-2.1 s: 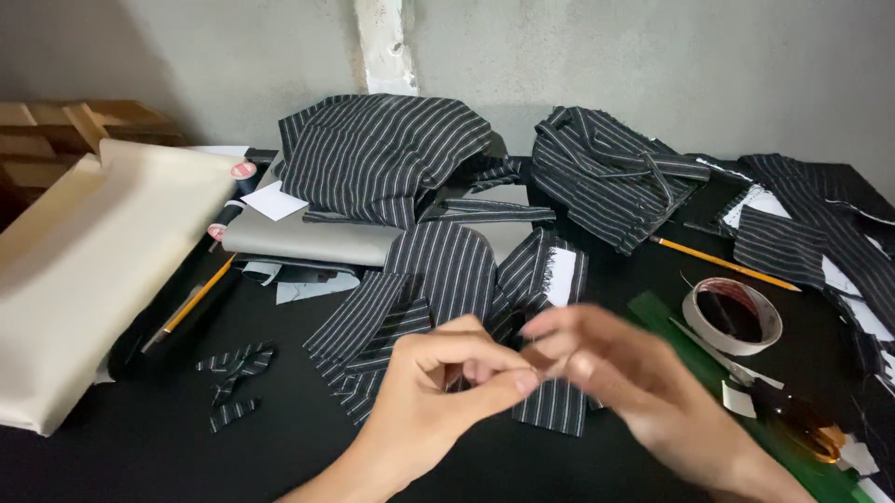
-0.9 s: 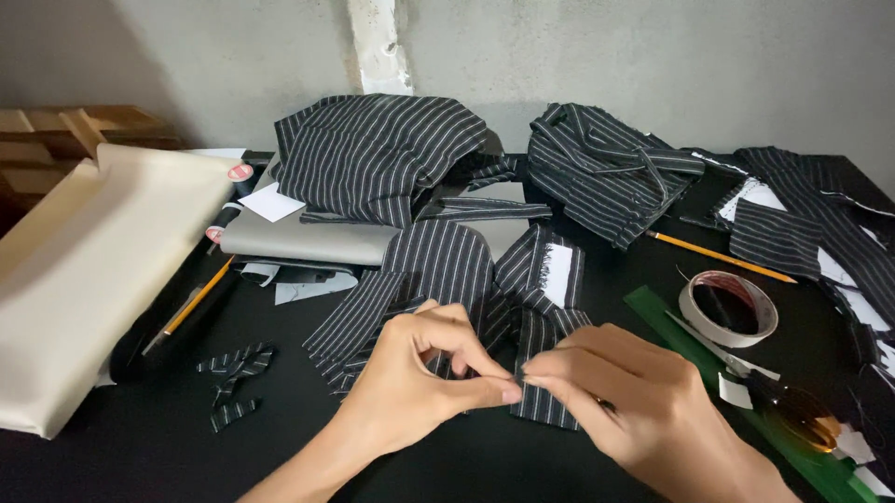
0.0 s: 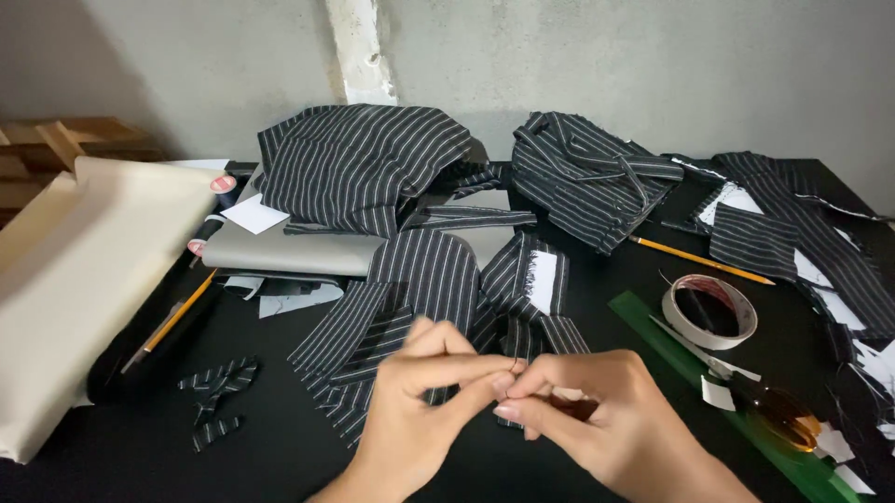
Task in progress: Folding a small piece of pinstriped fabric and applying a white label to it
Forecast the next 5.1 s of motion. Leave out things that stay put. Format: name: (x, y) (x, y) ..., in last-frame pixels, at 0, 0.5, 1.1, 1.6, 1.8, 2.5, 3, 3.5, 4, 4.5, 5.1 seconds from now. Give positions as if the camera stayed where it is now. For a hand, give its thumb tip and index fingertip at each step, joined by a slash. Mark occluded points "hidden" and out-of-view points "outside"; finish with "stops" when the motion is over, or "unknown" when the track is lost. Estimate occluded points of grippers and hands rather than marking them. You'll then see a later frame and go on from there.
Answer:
sewing needle with thread: (509, 387) (505, 395) (505, 394) (504, 395) (505, 399) (525, 418) (552, 372) (575, 322) (557, 345) (538, 371) (535, 374)
left hand: (506, 371)/(518, 356) (503, 370)/(498, 380) (484, 364)/(452, 409) (514, 380)/(459, 401) (522, 385)/(464, 420) (529, 411)/(503, 431) (496, 356)/(485, 353) (362, 261)/(379, 262) (402, 297)/(394, 297) (508, 402)/(508, 399) (497, 360)/(505, 363)
right hand: (504, 409)/(505, 409) (512, 412)/(521, 434) (513, 399)/(522, 411) (513, 395)/(515, 404) (516, 396)/(518, 407) (531, 417)/(540, 436) (561, 373)/(557, 392) (597, 331)/(572, 330) (617, 340)/(610, 251) (550, 370)/(537, 386) (546, 378)/(541, 396)

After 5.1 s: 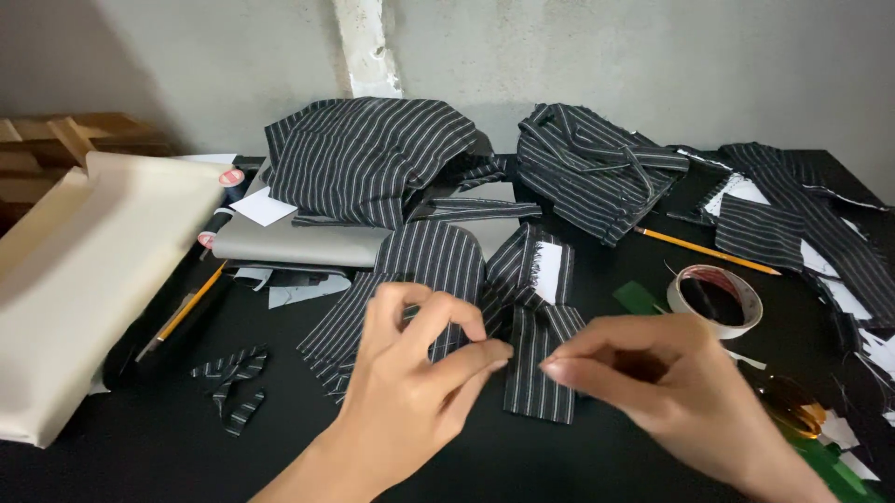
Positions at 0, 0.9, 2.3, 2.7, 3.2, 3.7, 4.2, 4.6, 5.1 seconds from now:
sewing needle with thread: (538, 365) (552, 371) (507, 388) (527, 378) (519, 385) (557, 352) (545, 365) (560, 357) (533, 399)
left hand: (500, 351)/(509, 354) (533, 388)/(527, 388) (502, 353)/(513, 334) (520, 365)/(514, 382) (504, 365)/(479, 402) (519, 371)/(485, 393) (491, 344)/(496, 331) (461, 336)/(472, 339) (429, 315)/(436, 327)
right hand: (550, 369)/(544, 387) (568, 379)/(553, 381) (514, 397)/(505, 396) (545, 380)/(531, 387) (534, 398)/(524, 389) (579, 360)/(562, 352) (561, 377)/(546, 369) (578, 369)/(560, 360) (550, 411)/(538, 397)

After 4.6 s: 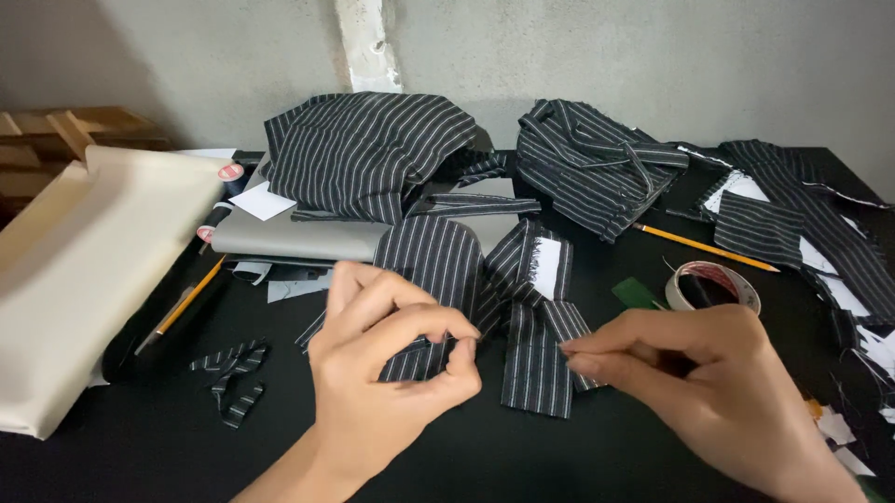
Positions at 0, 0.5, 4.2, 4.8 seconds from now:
sewing needle with thread: (561, 351) (534, 392) hidden (613, 349)
left hand: (463, 330)/(473, 332) (432, 308)/(438, 320) (143, 367)/(156, 402) (471, 423)/(486, 398)
right hand: (579, 364)/(560, 354) (551, 404)/(538, 391) (794, 359)/(774, 309) (600, 397)/(598, 363)

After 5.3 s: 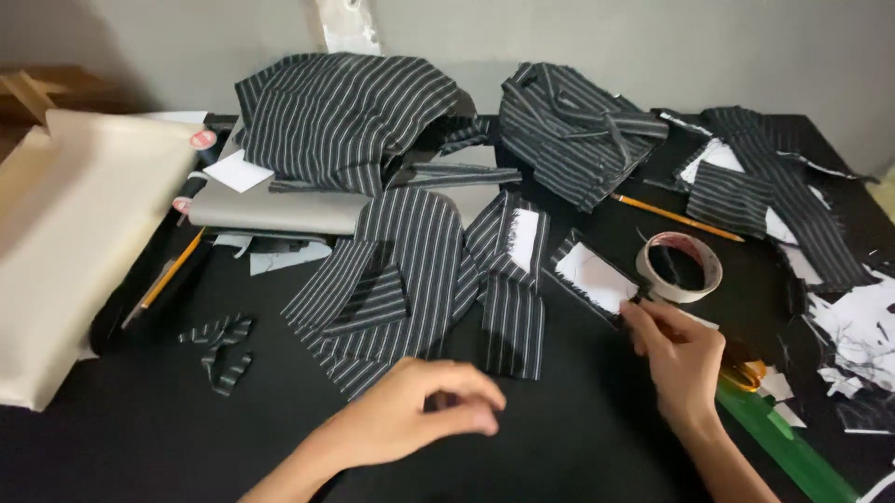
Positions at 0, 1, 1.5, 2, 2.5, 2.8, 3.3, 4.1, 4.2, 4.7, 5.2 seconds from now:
small rectangular pinstriped fabric piece with white backing: (593, 279) (586, 310) (534, 332) (511, 332) (512, 337) (515, 343) (517, 338) (519, 345) (521, 347) (529, 353) (520, 408)
left hand: (491, 419)/(506, 407) (491, 323)/(469, 274) (497, 350)/(493, 330) (505, 346)/(481, 339) (506, 345)/(485, 290) (507, 347)/(494, 327) (509, 366)/(517, 337) (512, 359)/(486, 340) (509, 355)/(496, 334) (508, 350)/(500, 330) (498, 337)/(515, 316)
right hand: (625, 306)/(625, 316) (606, 328)/(609, 355) (565, 354)/(562, 346) (544, 355)/(549, 335) (539, 364)/(551, 373) (532, 378)/(545, 387) (534, 382)/(543, 374) (543, 362)/(557, 345) (544, 362)/(554, 350) (541, 367)/(569, 380) (547, 399)/(545, 403)

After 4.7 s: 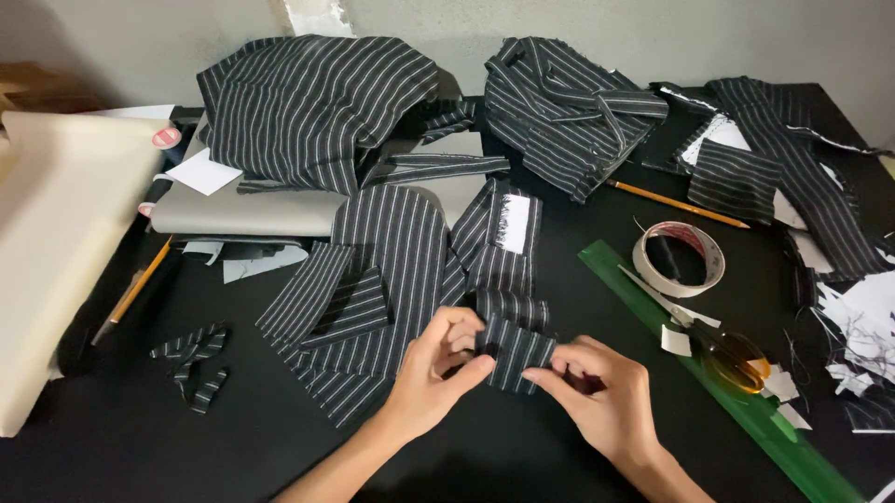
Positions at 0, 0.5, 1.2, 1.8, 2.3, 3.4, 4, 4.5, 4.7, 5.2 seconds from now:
small rectangular pinstriped fabric piece with white backing: (516, 355) (507, 414) (508, 385) (491, 450) (497, 470) (507, 362) (497, 348) (499, 349) (498, 354) (498, 362)
sewing needle with thread: hidden (537, 398) (556, 353) (521, 389) (516, 412) hidden hidden hidden hidden (546, 344)
left hand: (490, 357)/(483, 335) (479, 344)/(497, 320) (481, 360)/(508, 356) (490, 364)/(510, 347) (456, 348)/(504, 342) (502, 375)/(490, 365) (468, 328)/(466, 327) (471, 328)/(469, 327) (471, 331)/(466, 332) (472, 345)/(464, 335)
right hand: (528, 373)/(557, 386) (533, 409)/(531, 414) (535, 378)/(537, 375) (508, 452)/(509, 398) (519, 495)/(522, 446) (534, 374)/(529, 368) (777, 275)/(763, 268) unknown

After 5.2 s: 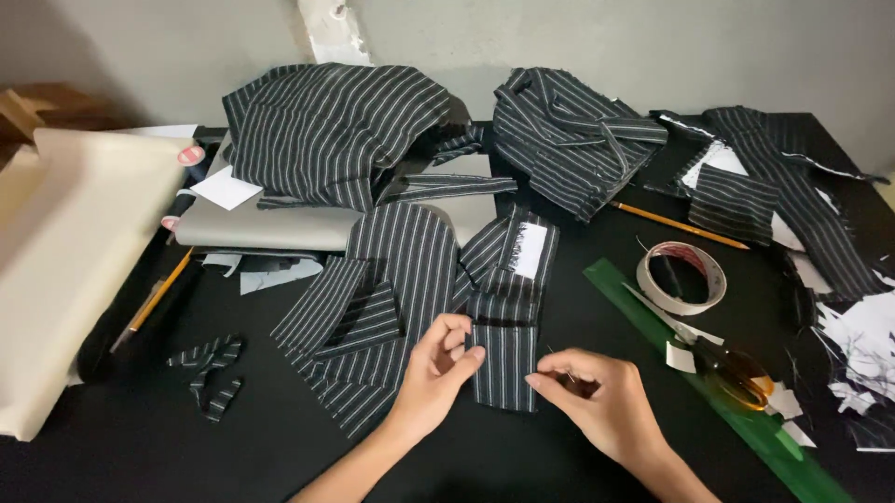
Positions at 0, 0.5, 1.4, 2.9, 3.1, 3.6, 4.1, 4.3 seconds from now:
small rectangular pinstriped fabric piece with white backing: (505, 367) (499, 363) (499, 349) (492, 342) (492, 345) (520, 383) (517, 393) (514, 403)
long pinstriped fabric strip: (503, 309) (503, 309) (503, 309) (524, 322) stops
sewing needle with thread: (551, 351) (552, 353) (554, 360) hidden hidden (573, 334) (566, 336) (566, 366)
left hand: (480, 351)/(472, 341) (496, 359)/(493, 344) (507, 379)/(468, 305) (509, 394)/(500, 343) (508, 397)/(502, 353) (515, 418)/(533, 398) (513, 397)/(507, 341) (517, 404)/(511, 360)
right hand: (531, 380)/(534, 382) (528, 383)/(530, 377) (525, 385)/(524, 378) (520, 412)/(519, 364) (522, 408)/(518, 366) (551, 367)/(546, 380) (537, 377)/(529, 358) (533, 384)/(528, 360)

